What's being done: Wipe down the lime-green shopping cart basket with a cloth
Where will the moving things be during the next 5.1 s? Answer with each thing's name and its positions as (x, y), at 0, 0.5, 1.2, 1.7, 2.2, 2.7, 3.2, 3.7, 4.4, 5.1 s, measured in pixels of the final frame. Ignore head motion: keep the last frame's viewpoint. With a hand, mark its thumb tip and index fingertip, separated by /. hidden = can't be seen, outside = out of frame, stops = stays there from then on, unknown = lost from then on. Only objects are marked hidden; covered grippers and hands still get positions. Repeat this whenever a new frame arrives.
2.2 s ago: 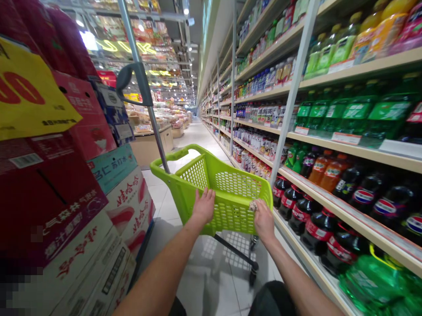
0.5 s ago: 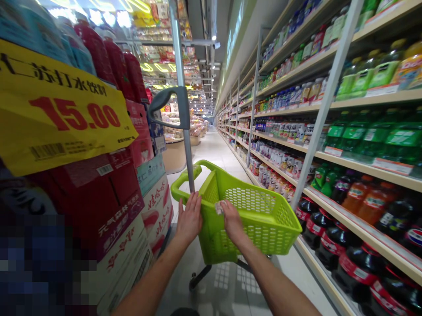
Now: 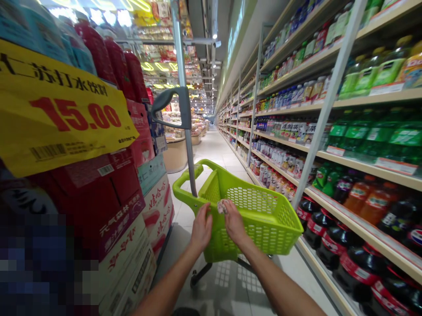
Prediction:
small whitish cloth: (222, 207) (221, 228) (260, 217) (294, 236) (280, 247) (257, 230) (244, 219) (234, 226) (208, 214) (201, 232)
left hand: (209, 213)/(211, 204) (226, 231)/(231, 225) (216, 220)/(221, 202) (222, 223)/(225, 205) (234, 244)/(238, 224) (229, 247)/(234, 227) (222, 246)/(226, 226) (210, 245)/(213, 224) (191, 248)/(193, 224) (188, 248)/(186, 230)
right hand: (224, 211)/(218, 200) (226, 237)/(220, 217) (269, 224)/(259, 213) (301, 250)/(290, 234) (287, 253)/(275, 236) (264, 243)/(254, 231) (251, 238)/(241, 228) (237, 238)/(227, 230) (214, 227)/(204, 220) (205, 235)/(195, 229)

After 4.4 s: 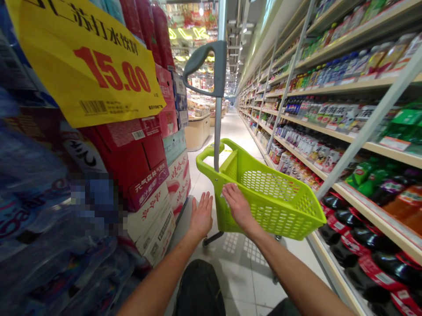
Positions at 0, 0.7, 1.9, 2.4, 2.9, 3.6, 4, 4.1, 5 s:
small whitish cloth: (228, 190) (219, 205) (221, 186) (257, 209) (280, 220) (314, 237) (303, 209) (280, 201) (271, 199)
left hand: (209, 217)/(212, 197) (206, 216)/(204, 202) (206, 207)/(206, 198) (234, 211)/(236, 199) (260, 221)/(265, 209) (268, 219)/(274, 207) (242, 201)/(247, 186) (241, 202)/(247, 187) (244, 205)/(250, 190)
right hand: (232, 204)/(223, 195) (222, 208)/(214, 202) (222, 202)/(216, 196) (258, 215)/(248, 208) (282, 228)/(271, 218) (318, 244)/(305, 227) (303, 219)/(296, 202) (291, 217)/(281, 202) (285, 213)/(275, 200)

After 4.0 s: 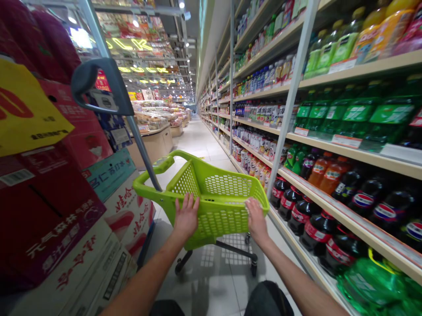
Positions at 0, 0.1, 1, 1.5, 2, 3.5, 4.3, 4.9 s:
lime-green shopping cart: (203, 202) (202, 201) (197, 202) (203, 204) (210, 207) (205, 210) (208, 206) (209, 205)
small whitish cloth: (249, 204) (230, 202) (223, 202) (231, 202) (237, 200) (136, 158) (146, 148) (188, 196)
left hand: (193, 215)/(198, 197) (192, 217)/(198, 198) (195, 219)/(200, 201) (198, 220)/(202, 201) (196, 223)/(199, 202) (154, 219)/(156, 194) (153, 219)/(159, 194) (150, 218)/(154, 195)
right hand: (251, 213)/(243, 199) (242, 214)/(232, 203) (236, 212)/(226, 202) (243, 213)/(231, 203) (246, 210)/(236, 201) (146, 172)/(129, 168) (159, 173)/(144, 168) (200, 202)/(188, 195)

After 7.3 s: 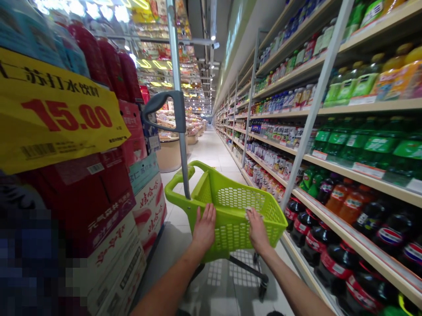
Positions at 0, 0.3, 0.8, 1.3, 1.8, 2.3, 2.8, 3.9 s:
lime-green shopping cart: (224, 212) (225, 213) (225, 214) (226, 214) (230, 212) stops
small whitish cloth: (249, 212) (248, 214) (236, 210) (228, 206) (202, 207) (207, 234) (213, 202) (228, 206)
left hand: (212, 227)/(215, 209) (206, 224)/(209, 206) (197, 221)/(200, 202) (183, 213)/(184, 195) (186, 213)/(194, 199) (187, 214)/(198, 200) (190, 214)/(200, 200) (196, 207)/(199, 199)
right hand: (252, 224)/(243, 211) (249, 223)/(241, 210) (237, 220)/(229, 205) (230, 216)/(223, 203) (209, 224)/(200, 216) (212, 241)/(203, 237) (222, 212)/(214, 202) (229, 214)/(220, 202)

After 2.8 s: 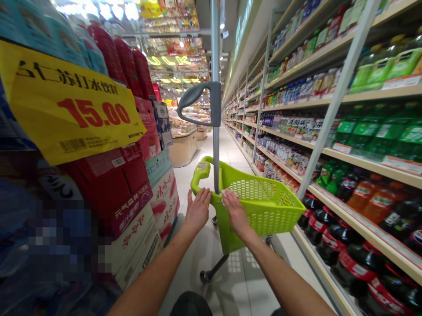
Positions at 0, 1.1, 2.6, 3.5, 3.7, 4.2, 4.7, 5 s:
lime-green shopping cart: (245, 204) (246, 206) (249, 203) (239, 202) (233, 201) (227, 201) stops
small whitish cloth: (226, 195) (241, 199) (233, 182) (250, 201) (268, 199) (269, 194) (249, 189) (267, 185)
left hand: (204, 206)/(213, 192) (210, 199)/(212, 191) (228, 201)/(226, 199) (244, 207)/(240, 197) (249, 208)/(241, 194) (238, 209)/(239, 188) (220, 203)/(225, 185) (221, 203)/(226, 187)
right hand: (235, 205)/(227, 195) (242, 207)/(233, 195) (241, 187)/(228, 185) (259, 212)/(250, 197) (272, 207)/(265, 193) (267, 207)/(258, 191) (258, 201)/(248, 188) (264, 196)/(257, 184)

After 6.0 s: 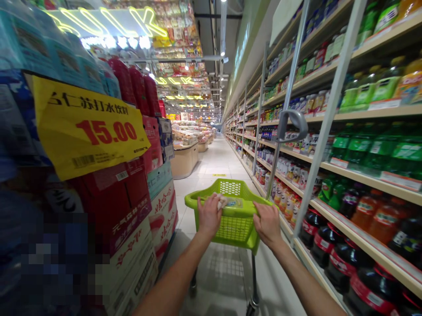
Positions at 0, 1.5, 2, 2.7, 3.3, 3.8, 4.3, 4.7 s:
small whitish cloth: (220, 202) (242, 210) (251, 212) (221, 203) (241, 211) (236, 212) (228, 209) (236, 210)
left hand: (220, 209)/(223, 199) (230, 212)/(237, 205) (241, 213)/(247, 206) (224, 210)/(229, 202) (232, 216)/(236, 207) (226, 216)/(231, 207) (218, 214)/(224, 205) (227, 215)/(232, 207)
right hand: (257, 214)/(253, 203) (256, 217)/(251, 207) (260, 216)/(259, 201) (263, 218)/(263, 202) (262, 218)/(261, 204) stops

